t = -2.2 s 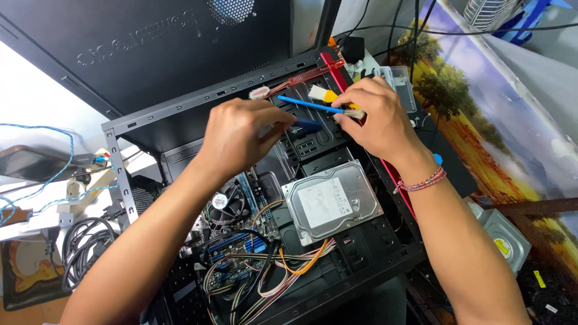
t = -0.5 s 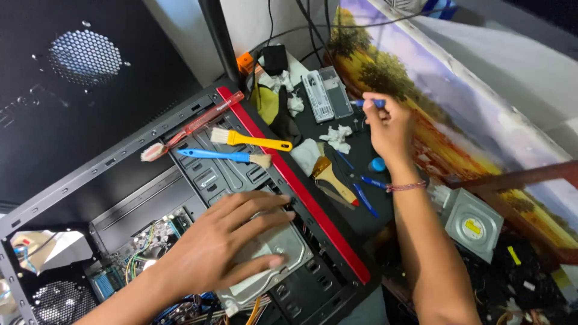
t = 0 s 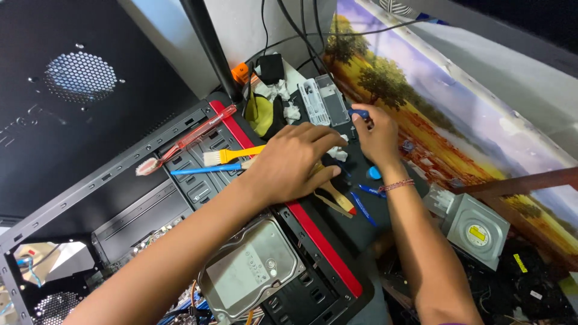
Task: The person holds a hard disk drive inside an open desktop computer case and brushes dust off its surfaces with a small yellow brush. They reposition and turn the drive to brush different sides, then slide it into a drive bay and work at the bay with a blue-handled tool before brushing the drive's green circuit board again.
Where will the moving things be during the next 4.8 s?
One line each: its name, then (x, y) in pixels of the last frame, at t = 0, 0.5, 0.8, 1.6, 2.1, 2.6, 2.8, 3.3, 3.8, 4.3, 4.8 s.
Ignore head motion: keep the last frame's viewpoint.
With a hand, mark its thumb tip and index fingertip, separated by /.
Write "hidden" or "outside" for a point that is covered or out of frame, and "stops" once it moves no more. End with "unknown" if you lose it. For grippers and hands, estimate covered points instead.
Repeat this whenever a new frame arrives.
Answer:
blue-handled screwdriver: (359, 114) (362, 112) (372, 124) (358, 176) (357, 197) (370, 232) (347, 251) (315, 264) (309, 277) (279, 242) (278, 219)
left hand: (336, 173)/(340, 145) (334, 157)/(336, 127) (332, 153)/(334, 122) (316, 197)/(323, 184) (320, 223)/(320, 211) (321, 224)/(319, 218) (314, 233)/(314, 224) (277, 244)/(296, 245) (207, 287)/(201, 262) outside/(205, 242) outside/(216, 248)
right hand: (356, 115)/(356, 105) (359, 114)/(359, 105) (373, 125)/(368, 117) (371, 172)/(354, 168) (370, 194)/(351, 188) (359, 224)/(358, 218) (311, 248)/(319, 234) (283, 257)/(279, 245) (292, 272)/(291, 260) (267, 257)/(270, 249) (271, 224)/(260, 225)

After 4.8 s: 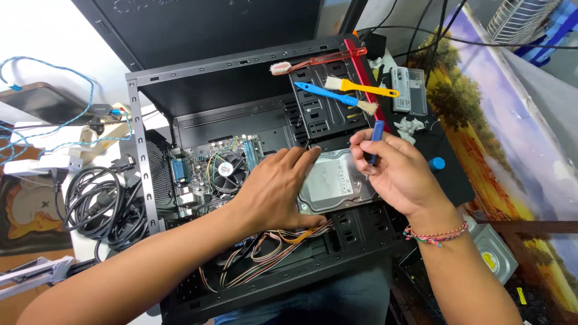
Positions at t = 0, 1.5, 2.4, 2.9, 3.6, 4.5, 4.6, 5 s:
silver hard disk drive: (332, 180) (319, 157) (345, 160) (350, 158) (342, 161) (336, 178) (336, 177) (340, 180)
blue-handled screwdriver: (375, 143) (360, 191) (414, 174) (420, 174) (399, 167) (468, 116) (447, 119) (392, 134)
orange SATA cable: (298, 237) (298, 237) (322, 201) (284, 200) (276, 222) stops
left hand: (323, 225)/(313, 148) (292, 151)/(285, 167) (306, 227)/(295, 182) (295, 182)/(292, 147) (309, 195)/(310, 118) (313, 208)/(338, 140) (314, 211)/(337, 138) (310, 210)/(336, 134)
right hand: (366, 144)/(356, 143) (353, 175)/(336, 173) (375, 187)/(362, 180) (375, 187)/(364, 176) (360, 179)/(352, 173) (415, 108)/(407, 105) (406, 114)/(398, 108) (361, 141)/(349, 140)

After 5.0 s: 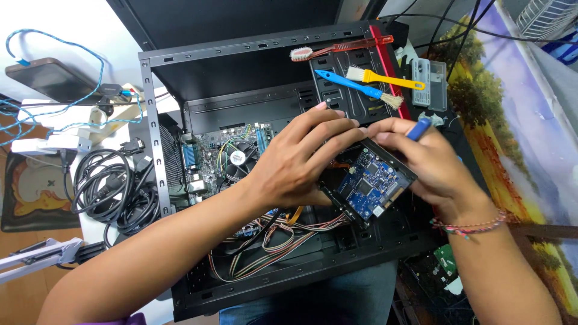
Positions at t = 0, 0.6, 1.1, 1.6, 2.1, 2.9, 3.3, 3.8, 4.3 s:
silver hard disk drive: (361, 176) (359, 188) (346, 186) (349, 187) (356, 178) (365, 159) (370, 158) (376, 155) (381, 153)
blue-handled screwdriver: (416, 131) (410, 146) (399, 135) (396, 132) (408, 126) (438, 118) (446, 116) (457, 119) (466, 120)
left hand: (325, 204)/(364, 128) (343, 227)/(351, 129) (356, 227)/(349, 128) (360, 237)/(355, 139) (361, 233)/(364, 122) (333, 184)/(340, 169) (316, 140)/(312, 120) (345, 163)/(331, 145) (274, 149)/(262, 125)
right hand: (383, 136)/(370, 134) (379, 128)/(367, 139) (374, 116)/(364, 131) (375, 117)/(365, 132) (385, 109)/(376, 125) (424, 94)/(417, 114) (430, 94)/(424, 113) (444, 93)/(438, 112) (454, 95)/(446, 114)

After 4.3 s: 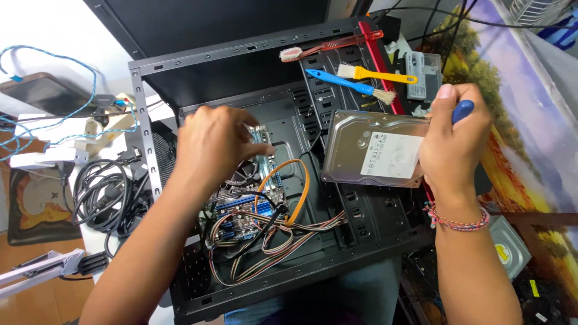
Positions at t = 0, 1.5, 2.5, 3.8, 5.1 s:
silver hard disk drive: (377, 149) (387, 136) (348, 170) (347, 133) (297, 123)
blue-handled screwdriver: (461, 111) (448, 93) (387, 104) hidden (377, 176)
orange SATA cable: (305, 181) (272, 213) hidden (309, 194) (309, 194)
left hand: (269, 150)/(255, 126) (292, 192)/(263, 184) (324, 209)/(345, 156) (343, 159)/(314, 114) (289, 126)/(291, 102)
right hand: (447, 87)/(441, 106) (426, 78)/(418, 98) (369, 99)/(367, 114) (383, 135)/(361, 129) (359, 176)/(363, 184)

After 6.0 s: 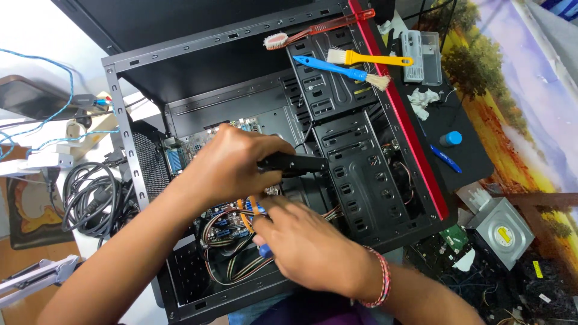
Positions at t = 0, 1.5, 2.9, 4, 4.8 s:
silver hard disk drive: (289, 165) (299, 169) (306, 172) (314, 174) (313, 173)
blue-handled screwdriver: (265, 248) (263, 253) (374, 158) (370, 163) (382, 160)
orange SATA cable: (252, 206) (252, 212) (263, 220) stops
left hand: (274, 172)/(287, 152) (282, 182)/(283, 162) (318, 188)/(307, 161) (315, 185)/(312, 167) (322, 193)/(325, 161)
right hand: (269, 241)/(261, 226) (262, 248)/(260, 238) (356, 154)/(360, 145) (355, 158)/(356, 146) (361, 153)/(364, 141)

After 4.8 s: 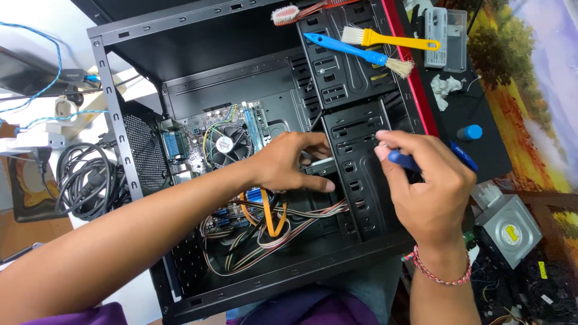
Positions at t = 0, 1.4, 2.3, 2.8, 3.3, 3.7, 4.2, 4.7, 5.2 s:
blue-handled screwdriver: (401, 160) (366, 169) (375, 161) (376, 158) (380, 158) (379, 158) (369, 163) stops
left hand: (330, 189)/(334, 154) (345, 150)/(336, 158) (348, 154)/(324, 161) (350, 155)/(310, 157) (333, 182)/(324, 151) (331, 179)/(330, 160) (334, 182)/(315, 166) (329, 178)/(348, 149) (327, 176)/(347, 156)
right hand: (377, 150)/(382, 137) (357, 167)/(357, 156) (373, 163)/(370, 147) (369, 161)/(370, 147) (375, 160)/(374, 146) (374, 160)/(374, 145) (362, 165)/(365, 153) (369, 162)/(372, 147) (366, 164)/(366, 151)

